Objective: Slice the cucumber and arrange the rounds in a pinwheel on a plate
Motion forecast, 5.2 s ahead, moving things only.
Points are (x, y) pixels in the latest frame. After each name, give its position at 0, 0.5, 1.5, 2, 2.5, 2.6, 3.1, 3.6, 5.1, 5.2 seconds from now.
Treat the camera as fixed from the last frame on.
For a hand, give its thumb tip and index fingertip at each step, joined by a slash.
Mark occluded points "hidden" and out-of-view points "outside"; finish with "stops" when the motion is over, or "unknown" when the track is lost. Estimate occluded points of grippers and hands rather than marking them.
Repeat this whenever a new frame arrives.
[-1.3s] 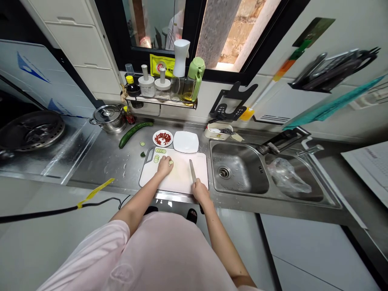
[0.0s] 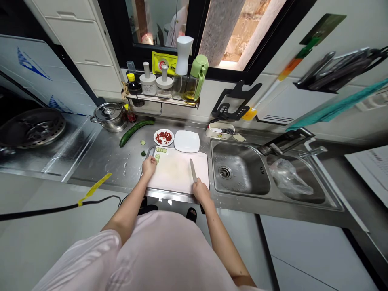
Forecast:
kitchen knife with black handle: (195, 176) (194, 176) (194, 176) (194, 176) (194, 176) (194, 177) (195, 176) (184, 176) (179, 174) (180, 174)
round cucumber slice: (165, 150) (165, 150) (165, 150) (168, 154) (171, 161) stops
left hand: (155, 161)/(155, 160) (155, 161)/(155, 161) (164, 151)/(164, 149) (168, 154)/(167, 152) (170, 159)/(173, 159) (171, 160)/(174, 160) (169, 160)/(170, 159) stops
right hand: (196, 184)/(196, 184) (196, 184)/(196, 184) (197, 184)/(196, 184) (196, 184)/(195, 184) (196, 184)/(195, 184) (196, 184)/(195, 184) (196, 184)/(196, 183) (189, 185)/(188, 185) (184, 183)/(182, 182) (185, 184)/(183, 183)

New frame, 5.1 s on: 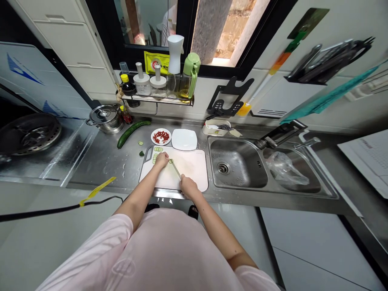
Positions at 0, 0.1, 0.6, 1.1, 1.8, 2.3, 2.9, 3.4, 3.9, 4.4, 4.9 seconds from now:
kitchen knife with black handle: (178, 172) (179, 172) (179, 172) (179, 172) (179, 173) (180, 174) (179, 173) (181, 177) (184, 181) (195, 174) (194, 172)
right hand: (183, 181)/(182, 180) (184, 182)/(182, 181) (183, 181)/(182, 180) (184, 181)/(182, 180) (184, 182)/(183, 181) (186, 185)/(185, 184) (184, 183)/(183, 182) (186, 187)/(185, 186) (189, 189)/(188, 190) (196, 180)/(197, 183) (195, 179)/(196, 180)

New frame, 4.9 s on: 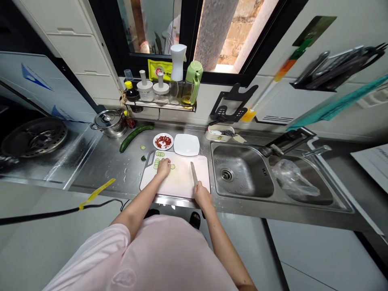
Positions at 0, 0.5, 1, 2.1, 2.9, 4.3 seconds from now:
kitchen knife with black handle: (195, 179) (195, 179) (195, 179) (194, 179) (194, 178) (182, 182)
round cucumber slice: (173, 167) (172, 166) (175, 173) (155, 162) hidden hidden
round cucumber slice: (162, 154) (162, 154) (162, 154) (162, 154) (164, 155) (173, 167)
left hand: (169, 164)/(170, 162) (173, 166)/(173, 165) (174, 173)/(175, 171) (157, 163)/(157, 159) (161, 157)/(162, 154) (170, 165)/(169, 161)
right hand: (197, 186)/(197, 187) (196, 186)/(196, 187) (197, 187)/(197, 187) (197, 187)/(196, 187) (197, 187)/(197, 187) (186, 190)/(187, 190)

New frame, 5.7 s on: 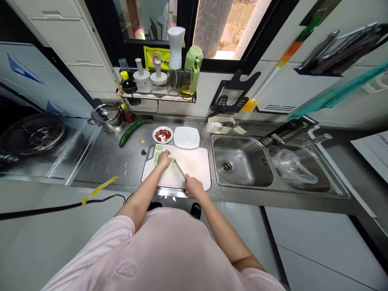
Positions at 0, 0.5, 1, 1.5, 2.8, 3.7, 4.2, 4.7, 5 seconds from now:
kitchen knife with black handle: (182, 172) (182, 172) (182, 172) (182, 172) (182, 172) (197, 170) (197, 170) (197, 172) (199, 173)
round cucumber slice: (174, 160) (174, 160) (173, 160) (173, 160) (174, 161) (174, 160) (173, 160) (170, 163) (159, 164)
left hand: (171, 158)/(170, 154) (171, 158)/(170, 154) (171, 158)/(170, 155) (171, 158)/(170, 155) (170, 158)/(170, 154) (174, 161)/(172, 158) (173, 160)/(172, 159) (170, 164)/(171, 162) (158, 165)/(159, 163)
right hand: (187, 181)/(186, 180) (188, 181)/(186, 180) (188, 181)/(186, 180) (188, 181)/(186, 180) (187, 182)/(186, 180) (197, 176)/(199, 176) (198, 176)/(199, 176) (199, 181)/(203, 172) (200, 182)/(203, 183)

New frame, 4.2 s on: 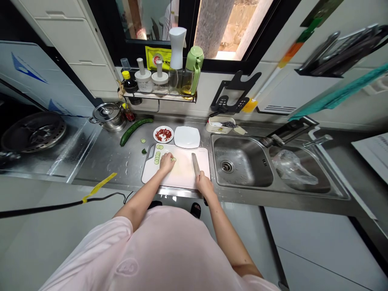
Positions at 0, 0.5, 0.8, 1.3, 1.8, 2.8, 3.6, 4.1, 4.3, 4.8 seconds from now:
kitchen knife with black handle: (197, 170) (198, 171) (199, 173) (198, 171) (198, 172) (199, 172) (185, 173) stops
round cucumber slice: (173, 159) (170, 162) (160, 163) (154, 163) hidden hidden hidden hidden hidden hidden
round cucumber slice: (161, 146) (161, 146) (161, 146) (161, 146) (161, 146) (170, 151) (173, 158) stops
left hand: (173, 160)/(173, 158) (171, 163)/(172, 162) (159, 164)/(159, 162) (153, 165)/(154, 162) (158, 151)/(158, 148) (168, 152)/(167, 150) (170, 157)/(170, 155) stops
right hand: (198, 176)/(199, 176) (199, 181)/(203, 172) (200, 181)/(203, 182) (200, 179)/(203, 183) (200, 180)/(203, 183) (199, 179)/(202, 183) (188, 182)/(192, 184) stops

